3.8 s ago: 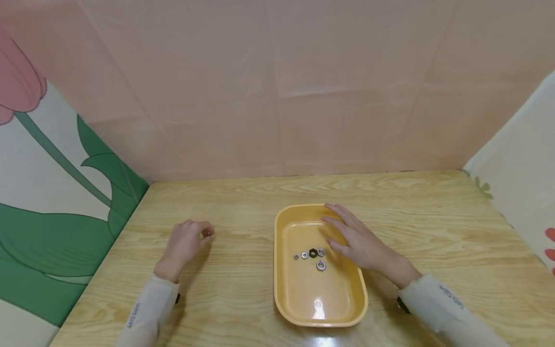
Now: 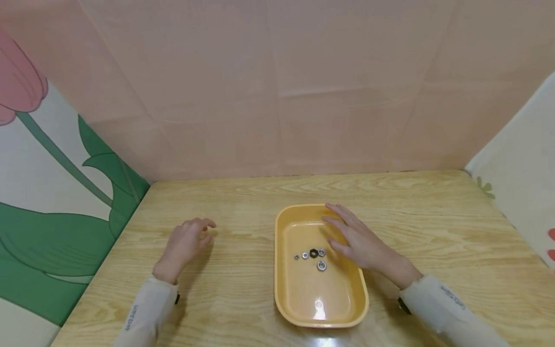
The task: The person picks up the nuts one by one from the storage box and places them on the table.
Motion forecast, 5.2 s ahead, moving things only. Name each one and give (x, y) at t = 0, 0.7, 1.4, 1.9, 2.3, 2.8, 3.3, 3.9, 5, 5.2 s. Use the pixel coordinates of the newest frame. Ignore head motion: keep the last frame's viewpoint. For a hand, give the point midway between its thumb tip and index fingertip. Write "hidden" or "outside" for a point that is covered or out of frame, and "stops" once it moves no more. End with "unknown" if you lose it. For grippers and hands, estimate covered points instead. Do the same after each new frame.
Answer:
left hand: (223, 232) (228, 231) (237, 229) (247, 228) (252, 228) (257, 227) (262, 226) (270, 225) (286, 229) (289, 231)

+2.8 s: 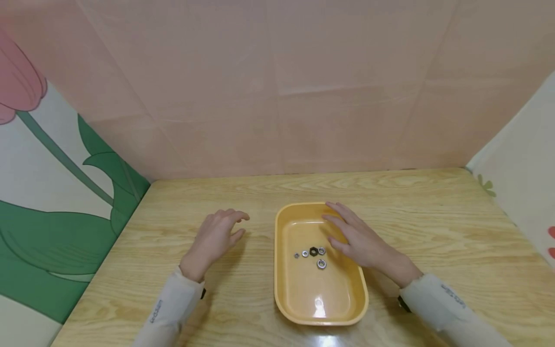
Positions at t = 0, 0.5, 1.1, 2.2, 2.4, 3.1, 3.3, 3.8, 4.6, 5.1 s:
left hand: (257, 226) (262, 225) (269, 224) (286, 227) (289, 229) (298, 235) (300, 237) (302, 239) (308, 244) (311, 247)

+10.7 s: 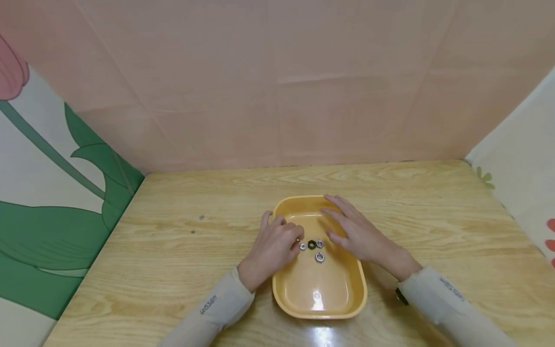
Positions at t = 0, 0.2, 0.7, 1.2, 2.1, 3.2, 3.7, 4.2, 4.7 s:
small silver hex nut: (298, 240) (298, 239) (295, 235) (290, 230) (279, 228) (263, 226) (256, 223) (245, 222) (239, 221)
left hand: (309, 243) (309, 241) (307, 238) (301, 233) (291, 229) (276, 226) (269, 225) (258, 224) (251, 223)

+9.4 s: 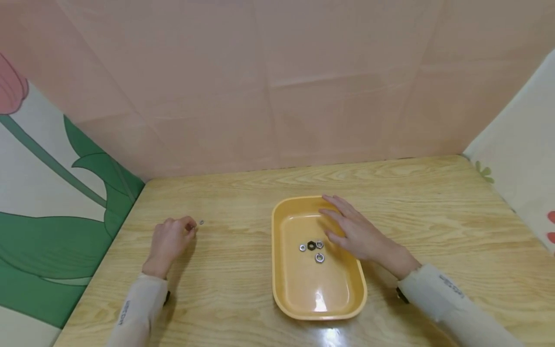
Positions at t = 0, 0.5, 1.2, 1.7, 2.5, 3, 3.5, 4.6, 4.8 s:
left hand: (204, 229) (204, 230) (205, 229) (205, 229) (214, 220) (219, 221) (227, 221) (237, 220) (239, 221)

